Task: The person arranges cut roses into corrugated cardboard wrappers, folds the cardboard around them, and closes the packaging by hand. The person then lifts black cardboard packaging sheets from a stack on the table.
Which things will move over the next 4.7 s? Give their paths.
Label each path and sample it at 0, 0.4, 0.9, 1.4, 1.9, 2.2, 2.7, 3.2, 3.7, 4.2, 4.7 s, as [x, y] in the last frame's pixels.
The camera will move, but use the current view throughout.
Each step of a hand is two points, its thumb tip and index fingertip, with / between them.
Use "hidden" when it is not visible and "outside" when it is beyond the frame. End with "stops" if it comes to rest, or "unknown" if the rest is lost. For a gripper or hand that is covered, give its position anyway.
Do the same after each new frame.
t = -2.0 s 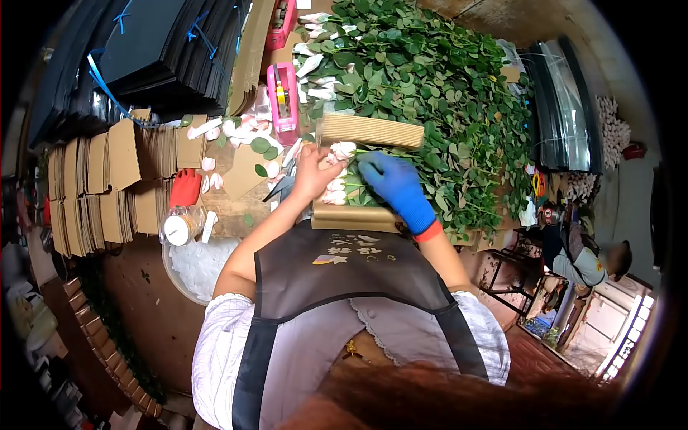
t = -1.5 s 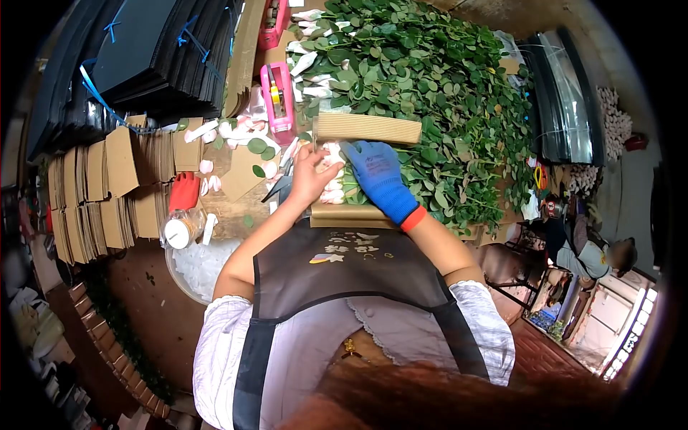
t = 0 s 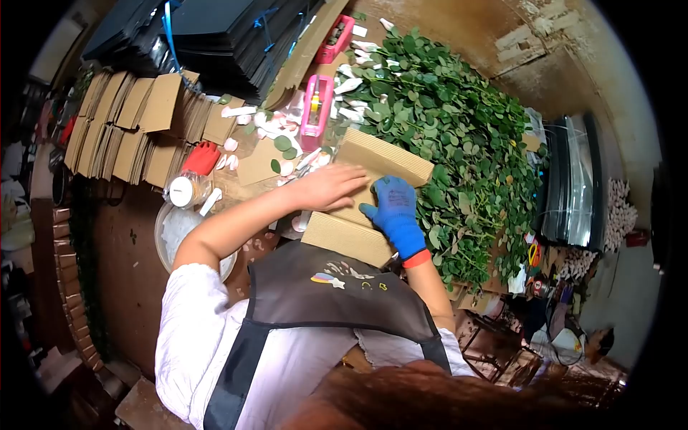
flat brown cardboard insert: [365, 196] [375, 190] [386, 192] [386, 189] [387, 197] stops
flat brown cardboard insert: [258, 164] [258, 164] [254, 171] [346, 175] [352, 186] [354, 181] stops
pale pink rose with leafy stem: hidden hidden hidden hidden hidden hidden [425, 127] [437, 135] [407, 229] [401, 231] [395, 231]
left hand: [350, 201]/[363, 181] [352, 211]/[373, 181] [356, 205]/[375, 181] [356, 205]/[373, 180] [334, 190]/[345, 182] [346, 202]/[350, 196] [349, 200]/[353, 195] [344, 202]/[349, 198] [340, 217]/[359, 169] [342, 218]/[347, 204] [344, 220]/[352, 208]
right hand: [365, 208]/[376, 193] [355, 215]/[365, 210] [263, 161]/[260, 158] [352, 188]/[355, 186] [361, 197]/[368, 207] [414, 158]/[409, 162] [445, 143]/[446, 134] [465, 148]/[465, 137] [434, 245]/[432, 241] [437, 235]/[432, 227] [427, 161]/[428, 156]

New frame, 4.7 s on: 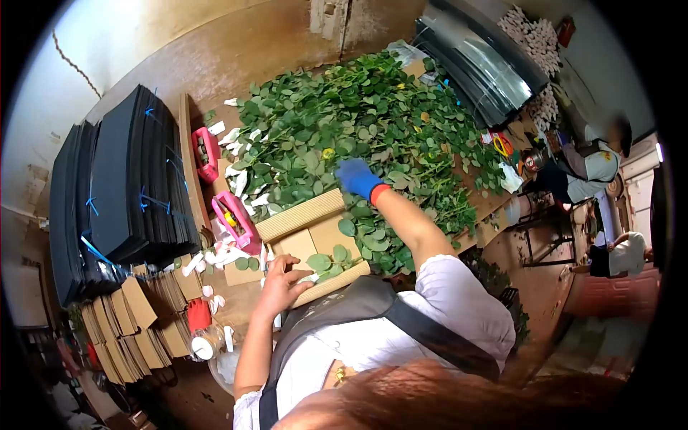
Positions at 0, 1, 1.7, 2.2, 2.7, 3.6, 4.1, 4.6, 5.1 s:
leafy rose stem: [349, 167] [498, 169] hidden hidden hidden hidden hidden hidden hidden
pale pink rose with leafy stem: hidden hidden hidden hidden hidden [338, 155] [376, 231] [359, 244] [359, 244]
pale pink rose with leafy stem: hidden hidden hidden hidden hidden hidden hidden [334, 169] [361, 221]
left hand: [310, 287]/[308, 274] [308, 287]/[303, 274] [302, 281]/[294, 271] [306, 280]/[300, 274] [310, 286]/[303, 276] [312, 282]/[307, 270] [313, 280]/[303, 255] [302, 268]/[300, 262] [304, 265]/[288, 244]
right hand: [341, 179]/[340, 173] [493, 184]/[497, 179] [319, 296]/[318, 281] [323, 297]/[323, 286] [345, 209]/[338, 196] [371, 157]/[359, 146] [400, 230]/[395, 225] [337, 167]/[336, 162] [386, 213]/[376, 207]

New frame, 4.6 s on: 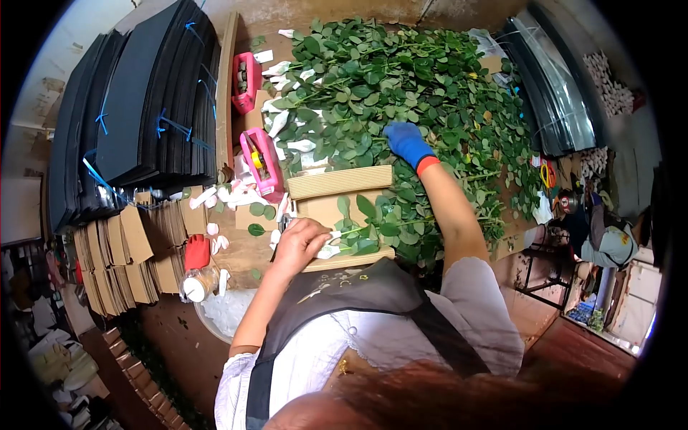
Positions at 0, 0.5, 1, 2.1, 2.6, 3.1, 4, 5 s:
pale pink rose with leafy stem: [382, 135] [400, 205] [387, 214] stops
pale pink rose with leafy stem: hidden hidden [383, 138] [390, 192] [395, 203] [387, 203] stops
pale pink rose with leafy stem: hidden hidden hidden hidden hidden hidden [383, 114] [418, 99]
left hand: [327, 239]/[326, 232] [330, 236]/[318, 208] [329, 232]/[324, 218] [325, 226]/[311, 205] [329, 225]/[318, 201] [330, 225]/[321, 207] [331, 224]/[326, 204] [327, 218]/[323, 203]
right hand: [387, 136]/[388, 130] [430, 208]/[423, 197] [389, 138]/[386, 135] [416, 197]/[409, 184] [413, 208]/[413, 187] [416, 209]/[411, 195] [391, 120]/[386, 115] [429, 106]/[425, 99]

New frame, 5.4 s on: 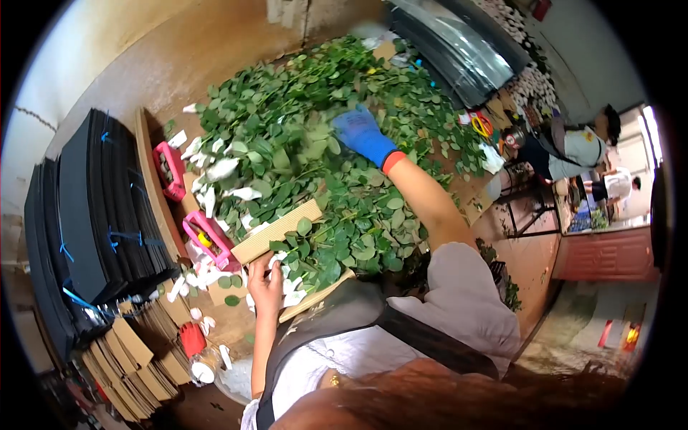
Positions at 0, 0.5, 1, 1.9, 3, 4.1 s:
pale pink rose with leafy stem: [317, 133] [345, 193] [324, 237] [310, 237] [315, 236] [314, 233]
white mesh bud sleeves: hidden hidden [283, 274] [264, 270] [239, 280] [250, 285]
left hand: [276, 264]/[271, 255] [276, 265]/[270, 255] [274, 268]/[268, 255] [249, 280]/[257, 287] [258, 284]/[255, 290] [270, 290]/[271, 298]
right hand: [344, 128]/[337, 121] [398, 162]/[379, 151] [312, 263]/[302, 243] [289, 250]/[291, 241] [295, 266]/[292, 242] [303, 264]/[304, 264]

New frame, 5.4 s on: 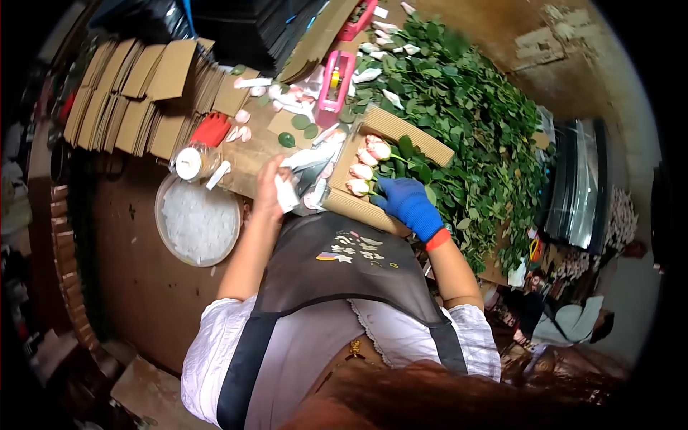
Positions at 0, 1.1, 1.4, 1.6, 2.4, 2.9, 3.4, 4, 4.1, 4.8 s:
pale pink rose with leafy stem: [402, 204] [413, 215] [415, 216] [417, 218] [422, 228] [405, 208] [396, 208] stops
left hand: [279, 160]/[282, 167] [342, 184]/[357, 147] [354, 183]/[357, 157] [380, 202]/[376, 186] [382, 202]/[384, 197] [332, 150]/[335, 132] [356, 184]/[350, 144] [364, 184]/[362, 147] [364, 184]/[362, 149] [369, 173]/[365, 156]
right hand: [372, 198]/[381, 192] [391, 209]/[384, 192] [386, 207]/[386, 194] [385, 211]/[389, 197] [393, 219]/[395, 204] [383, 206]/[387, 197] [369, 196]/[379, 194] [378, 178]/[385, 163] [377, 172]/[384, 160] [384, 161]/[391, 156]

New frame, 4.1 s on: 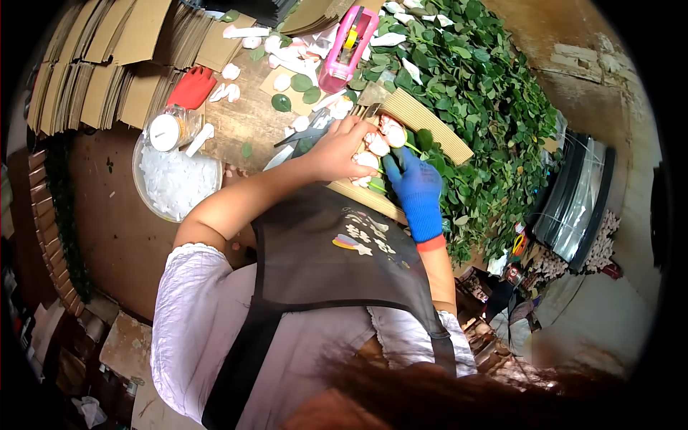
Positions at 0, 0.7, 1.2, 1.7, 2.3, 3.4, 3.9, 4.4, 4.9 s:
corrugated cardboard wrapper with curled ends: [400, 161] [400, 161] [400, 161] [400, 161] [400, 161] [400, 161] [400, 161] [411, 179] [393, 166]
flat brown cardboard insert: [289, 90] [289, 90] [289, 90] [289, 90] [289, 90] [395, 139] [367, 142] [365, 138] hidden
left hand: [371, 172]/[374, 131] [377, 159]/[376, 138] [384, 147]/[378, 122] [382, 147]/[376, 131] [361, 132]/[353, 109] [308, 146]/[313, 140] [371, 188]/[404, 144] [374, 184]/[402, 142] [390, 155]/[394, 146]
right hand: [388, 161]/[396, 147] [396, 148]/[404, 142] [398, 156]/[401, 145] [401, 156]/[406, 131] [412, 162]/[417, 140] [416, 171]/[407, 167] [402, 171]/[406, 170] [386, 240]/[398, 218] [399, 156]/[408, 153]

